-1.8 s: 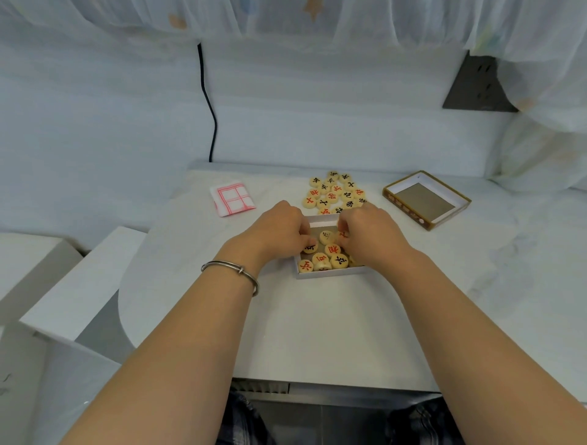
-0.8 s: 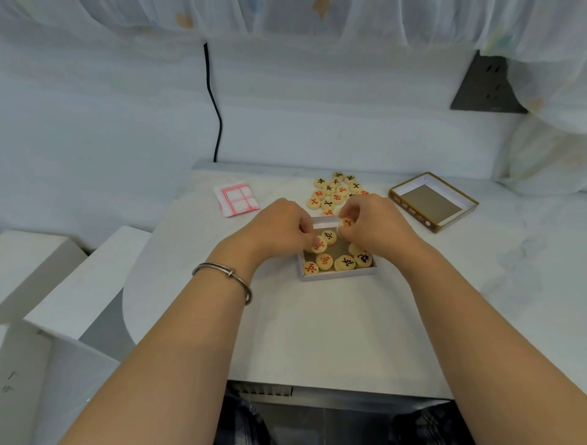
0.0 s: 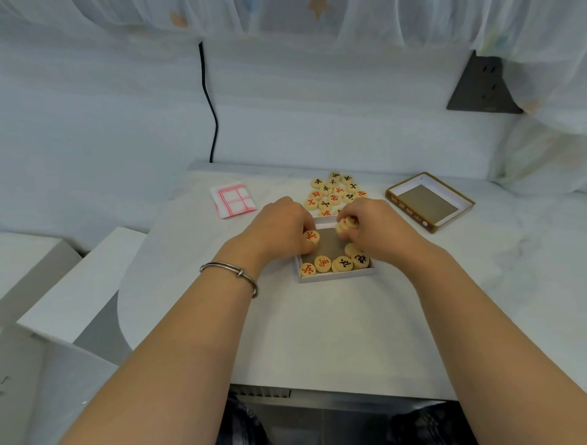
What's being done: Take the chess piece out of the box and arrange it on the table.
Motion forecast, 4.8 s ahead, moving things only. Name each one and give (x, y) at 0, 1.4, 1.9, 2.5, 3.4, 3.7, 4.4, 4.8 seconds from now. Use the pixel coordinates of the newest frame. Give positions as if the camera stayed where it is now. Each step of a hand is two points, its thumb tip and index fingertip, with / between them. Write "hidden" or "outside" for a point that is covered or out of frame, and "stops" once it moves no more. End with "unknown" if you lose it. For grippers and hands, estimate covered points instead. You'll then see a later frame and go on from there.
round wooden chess piece, red character: (312, 238) (285, 206) (289, 198) (302, 198) hidden hidden hidden hidden
round wooden chess piece, red character: (349, 222) (384, 218) (388, 217) (392, 215) hidden hidden hidden hidden
round wooden chess piece, red character: (308, 270) (308, 270) (308, 270) (308, 270) (315, 267) (317, 264) (341, 256) (348, 259)
round wooden chess piece, black character: (342, 264) (342, 264) (342, 264) (342, 264) (346, 261) (365, 245) (369, 252) (374, 250)
left hand: (317, 236)/(317, 231) (291, 212)/(287, 208) (286, 199)/(288, 194) (293, 198)/(296, 189) (317, 266)/(318, 260) (319, 261)/(321, 257) (348, 258)/(350, 251) (355, 265)/(349, 257)
right hand: (342, 228)/(336, 218) (375, 223)/(378, 211) (387, 217)/(392, 204) (395, 218)/(393, 205) (340, 267)/(341, 259) (359, 240)/(360, 238) (359, 258)/(364, 256) (366, 257)/(367, 253)

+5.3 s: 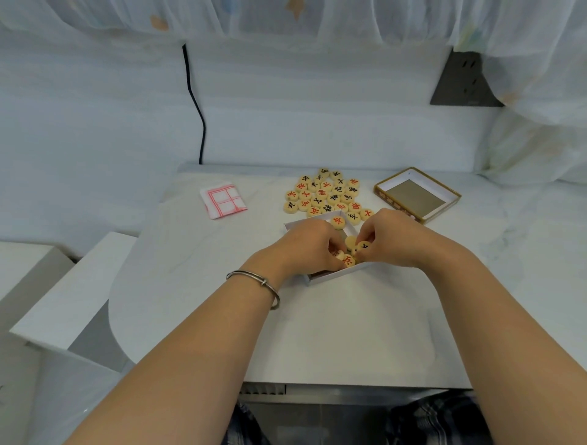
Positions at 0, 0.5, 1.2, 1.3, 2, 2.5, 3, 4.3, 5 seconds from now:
white cardboard box tray: (328, 246) (330, 245) (325, 253) (318, 257) stops
round wooden chess piece, red character: (340, 256) (318, 247) (318, 252) (315, 229) (279, 212) hidden hidden hidden hidden
round wooden chess piece, black character: (362, 247) (357, 247) (354, 248) (362, 230) (370, 213) (368, 212) hidden hidden hidden
round wooden chess piece, black character: hidden (354, 254) (351, 259) (358, 238) (354, 230) (351, 225) (352, 224) hidden hidden
round wooden chess piece, red character: (349, 261) (324, 255) (325, 257) (322, 232) (302, 222) (302, 222) hidden hidden hidden
round wooden chess piece, red character: (338, 222) (338, 222) (338, 222) (338, 222) (338, 222) (338, 222) (325, 226) (325, 238) (280, 213)
round wooden chess piece, plain back: (351, 242) (351, 242) (351, 242) (351, 242) (351, 242) (351, 242) (351, 242) (341, 256) (367, 224)
left hand: (344, 261)/(344, 255) (326, 256)/(326, 240) (326, 261)/(326, 251) (326, 235)/(324, 225) (288, 215)/(279, 203) (290, 216)/(291, 200) (325, 228)/(335, 216) (327, 242)/(326, 222) (279, 211)/(276, 206)
right hand: (353, 254)/(356, 250) (356, 251)/(367, 248) (347, 260)/(364, 259) (351, 242)/(362, 243) (359, 220)/(362, 215) (351, 223)/(357, 201) (353, 222)/(361, 208) (335, 263)/(329, 249) (361, 225)/(365, 221)

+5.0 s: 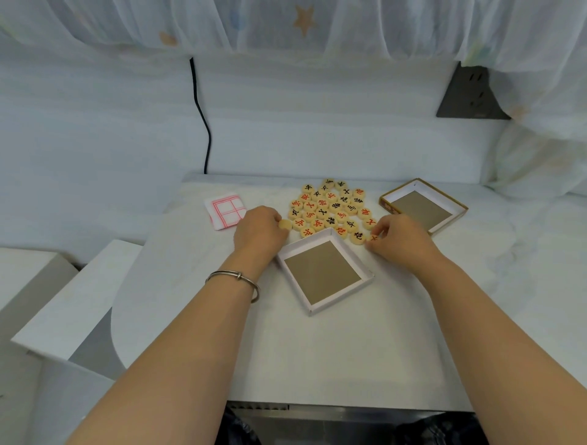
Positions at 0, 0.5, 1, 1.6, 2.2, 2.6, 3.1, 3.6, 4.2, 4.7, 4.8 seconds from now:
white cardboard box tray: (324, 271) (326, 277) (347, 225) (429, 196) (464, 203) stops
pile of round wooden chess pieces: (330, 210) (330, 210) (330, 210) (330, 210) (349, 209) (339, 208) (330, 214) (331, 230) (332, 236) stops
round wooden chess piece, red character: (285, 225) hidden hidden (297, 222) hidden hidden hidden hidden hidden hidden hidden
left hand: (283, 223)/(280, 217) (305, 246)/(300, 245) (305, 215)/(309, 222) (385, 196)/(386, 192) (315, 209)/(301, 195) (311, 191)/(300, 178) (311, 178)/(312, 166) (307, 182)/(313, 174) (309, 190)/(303, 174) (288, 209)/(288, 199) (283, 214)/(282, 202)
right hand: (367, 238)/(370, 234) (396, 235)/(390, 220) (410, 194)/(388, 207) (434, 208)/(431, 193) (361, 217)/(378, 200) (359, 182)/(361, 175) (339, 170)/(327, 172) (339, 176)/(322, 179) (368, 177)/(340, 192) (391, 206)/(372, 205) (390, 214)/(373, 214)

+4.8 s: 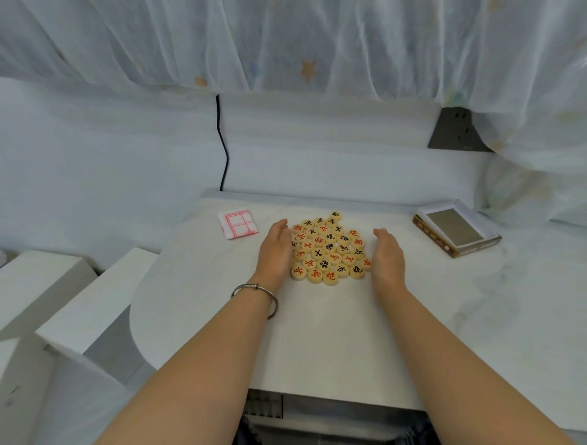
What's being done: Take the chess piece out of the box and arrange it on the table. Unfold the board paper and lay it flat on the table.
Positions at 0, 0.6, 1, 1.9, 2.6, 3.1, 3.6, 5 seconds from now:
white board paper with red grid: (238, 224) (238, 224) (235, 222) (248, 256) (258, 249) (260, 268) (238, 268) (253, 283)
pile of round wooden chess pieces: (330, 250) (322, 247) (323, 238) stops
left hand: (286, 227)/(286, 217) (309, 225)/(302, 213) (259, 227)/(254, 208) (221, 246)/(217, 260) (230, 234)/(230, 241) (244, 276)/(246, 261) (227, 230)/(224, 207) (251, 282)/(246, 243)
right hand: (382, 232)/(368, 231) (345, 221)/(353, 217) (285, 264)/(301, 230) (275, 256)/(268, 239) (304, 242)/(284, 205) (276, 282)/(270, 262) (275, 242)/(268, 254) (280, 263)/(272, 234)

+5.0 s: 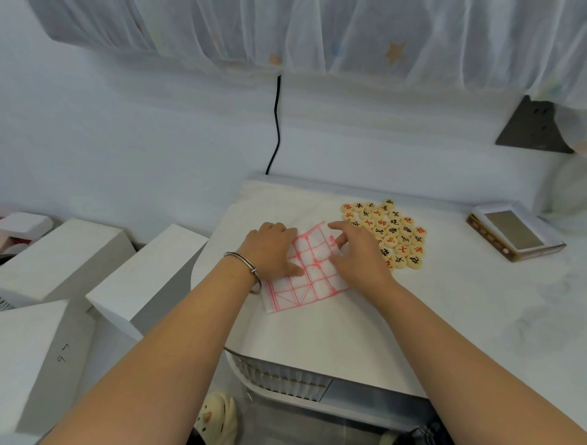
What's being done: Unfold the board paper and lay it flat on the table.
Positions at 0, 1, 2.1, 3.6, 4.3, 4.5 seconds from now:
white board paper with red grid: (305, 269) (323, 238) (305, 246) (297, 296) (308, 280) (309, 261)
left hand: (305, 268)/(298, 229) (260, 191)/(252, 210) (298, 247)/(289, 223) (281, 262)/(286, 239) (287, 228)/(291, 231) (289, 207)/(291, 210)
right hand: (335, 252)/(327, 222) (352, 210)/(355, 225) (341, 250)/(347, 230) (315, 270)/(319, 239) (340, 238)/(345, 244) (344, 221)/(340, 215)

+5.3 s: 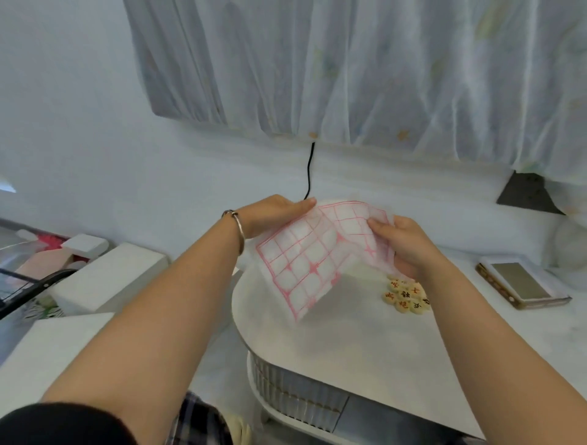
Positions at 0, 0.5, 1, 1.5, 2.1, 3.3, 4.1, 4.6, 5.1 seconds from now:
white board paper with red grid: (323, 252) (330, 253) (322, 277) (330, 250) (368, 252) (331, 288) (309, 273) (327, 270) (319, 275)
pile of round wooden chess pieces: (405, 293) (405, 293) (405, 293) (405, 293) (405, 293) (405, 293) (405, 293) (415, 265) (418, 276)
left hand: (315, 200)/(305, 230) (276, 233)/(279, 237) (310, 227)/(290, 240) (278, 251)/(272, 261) (309, 205)/(331, 226) (306, 259)/(305, 263) (282, 286)/(284, 249) (303, 279)/(305, 247) (283, 289)/(286, 254)
right hand: (369, 223)/(358, 225) (387, 226)/(392, 243) (336, 238)/(341, 229) (363, 199)/(360, 205) (400, 202)/(385, 205) (311, 307)/(323, 272) (350, 256)/(353, 240) (358, 250)/(362, 236) (323, 280)/(330, 256)

